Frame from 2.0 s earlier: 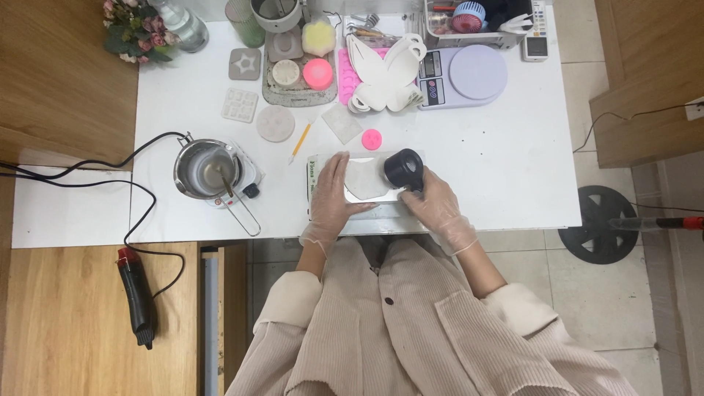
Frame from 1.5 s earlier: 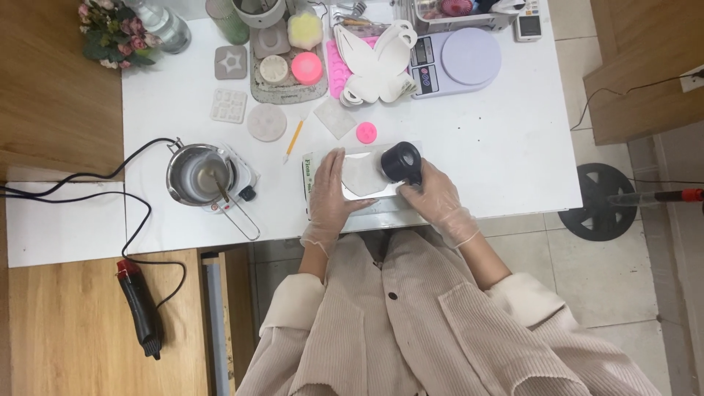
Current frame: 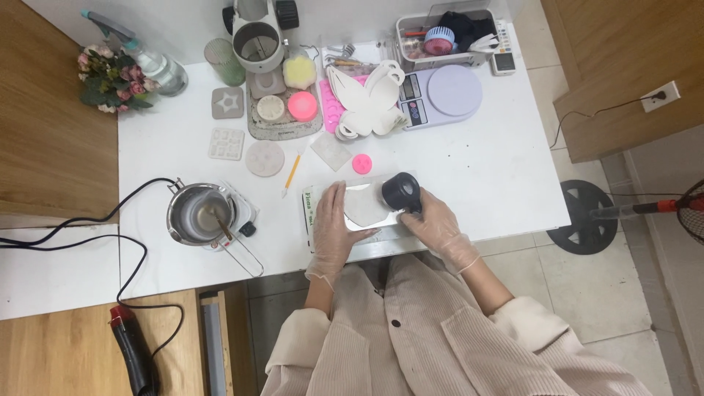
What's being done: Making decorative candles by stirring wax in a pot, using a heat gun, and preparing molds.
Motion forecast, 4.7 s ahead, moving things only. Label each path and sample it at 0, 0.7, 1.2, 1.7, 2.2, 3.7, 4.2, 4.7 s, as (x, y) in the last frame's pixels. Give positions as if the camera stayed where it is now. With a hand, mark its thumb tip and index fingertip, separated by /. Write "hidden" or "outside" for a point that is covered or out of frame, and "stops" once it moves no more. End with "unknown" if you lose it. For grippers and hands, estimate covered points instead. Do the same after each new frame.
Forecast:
black handheld mini fan: (405, 195) (396, 210) (399, 210) (399, 207) (405, 203) stops
translucent rounded silicone mold: (364, 206) (359, 222) (359, 218) (358, 212) (366, 214) stops
left hand: (376, 234)/(341, 183) (361, 232)/(334, 200) (354, 215)/(334, 193) (352, 207)/(334, 189) (362, 218)/(340, 190) (372, 235)/(341, 186) stops
right hand: (401, 216)/(408, 197) (398, 232)/(402, 208) (401, 233)/(406, 208) (404, 231)/(405, 207) (406, 226)/(407, 197) stops

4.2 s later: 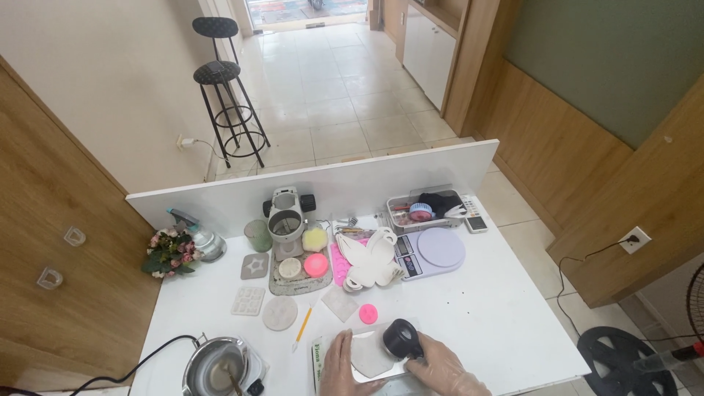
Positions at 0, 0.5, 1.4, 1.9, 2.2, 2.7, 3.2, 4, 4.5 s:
black handheld mini fan: (404, 341) (404, 341) (404, 338) (405, 362) (407, 354) (409, 353) (409, 347) (413, 342) (426, 341)
left hand: (381, 382)/(345, 332) (381, 384)/(347, 328) outside/(337, 367) outside outside (385, 379)/(330, 333) outside/(339, 351) (398, 387)/(351, 345) (396, 381)/(354, 345)
right hand: (410, 364)/(410, 342) (410, 364)/(411, 341) (406, 363)/(408, 341) (392, 369)/(398, 350) (410, 380)/(410, 353) (412, 378)/(412, 354) (410, 370)/(412, 348) (414, 364)/(412, 348) (423, 357)/(415, 351)

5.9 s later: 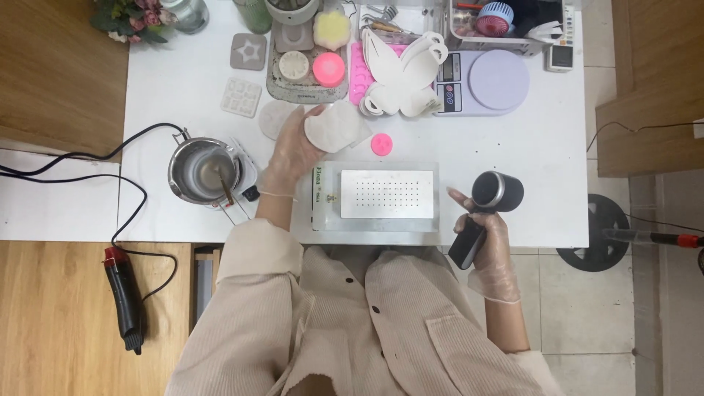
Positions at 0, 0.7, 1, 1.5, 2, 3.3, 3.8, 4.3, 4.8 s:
black handheld mini fan: (487, 209) (469, 187) (470, 180) (473, 173) (477, 173) (483, 166) (474, 180) (451, 200) (451, 200)
translucent rounded silicone mold: (333, 126) (330, 141) (328, 142) (335, 138) (326, 133) (309, 140) stops
small round pink silicone mold: (381, 144) (381, 144) (381, 144) (381, 144) (381, 144) (369, 142) (387, 179) (384, 203) (366, 214)
thin yellow craft tool: hidden (308, 117) (300, 121) (302, 118) (286, 148) stops
left hand: (299, 107)/(324, 106) (309, 121)/(315, 125) (310, 122)/(303, 126) (344, 159)/(331, 105) (339, 141)/(313, 103) (370, 148)/(372, 135) (382, 173)/(389, 164) (385, 191)/(393, 186) (278, 206)/(271, 186)
right hand: (473, 218)/(465, 206) (454, 215)/(455, 205) (466, 205)/(470, 196) (468, 202)/(468, 197) (471, 199)/(470, 196) (469, 197)/(481, 191) (464, 198)/(480, 191) (479, 225)/(491, 211) (481, 229)/(493, 216)

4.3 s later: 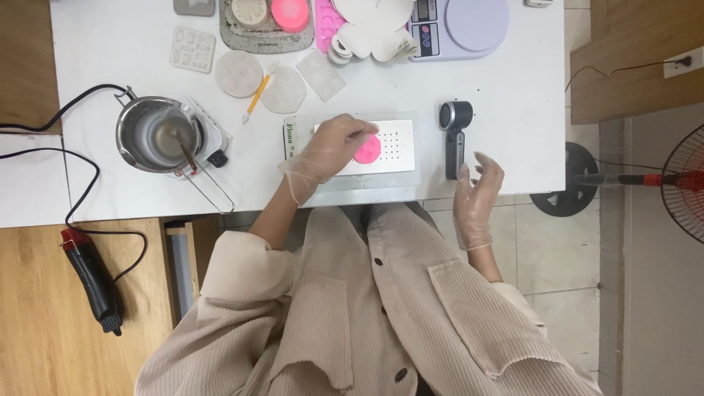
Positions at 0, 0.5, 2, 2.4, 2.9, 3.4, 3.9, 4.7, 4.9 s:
black and red heat gun: (93, 280) (93, 280) (256, 190) (348, 192) (429, 153) (402, 85) (398, 103) stops
left hand: (366, 136)/(375, 131) (249, 154)/(238, 131) (197, 254)/(218, 154) (269, 210)/(300, 138) (20, 158)/(104, 109) (147, 121)/(188, 87) (252, 126)/(286, 100) (251, 121)/(279, 97) (252, 120)/(280, 97)
right hand: (463, 169)/(475, 155) (467, 172)/(478, 159) (306, 237)/(298, 228) (314, 226)/(318, 191) (351, 185)/(419, 140) (350, 98)/(398, 52) (365, 100)/(391, 77) (362, 109)/(392, 86) (363, 108)/(393, 89)

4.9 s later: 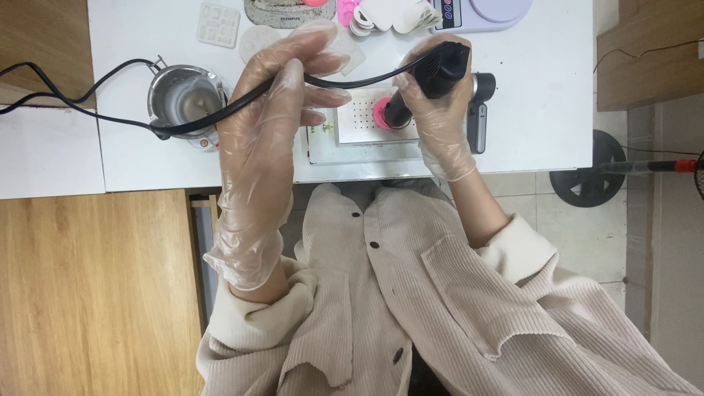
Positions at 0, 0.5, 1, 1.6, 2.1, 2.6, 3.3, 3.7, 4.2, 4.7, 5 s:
black and red heat gun: (428, 80) (426, 81) (449, 55) (443, 55) (443, 56) (444, 56) (444, 57) (442, 56) stops
left hand: (288, 73)/(316, 50) (287, 72)/(315, 52) (295, 54)/(323, 40) (308, 63)/(331, 41) (308, 67)/(331, 45) (307, 65)/(330, 45) (307, 68)/(330, 47) (301, 70)/(327, 46) (298, 71)/(324, 51) stops
right hand: (393, 77)/(423, 57) (391, 78)/(422, 53) (416, 49)/(439, 33) (414, 49)/(436, 32) (415, 46)/(440, 24) (417, 47)/(437, 26) (420, 47)/(446, 22) (420, 49)/(443, 26) (417, 49)/(439, 31) stops

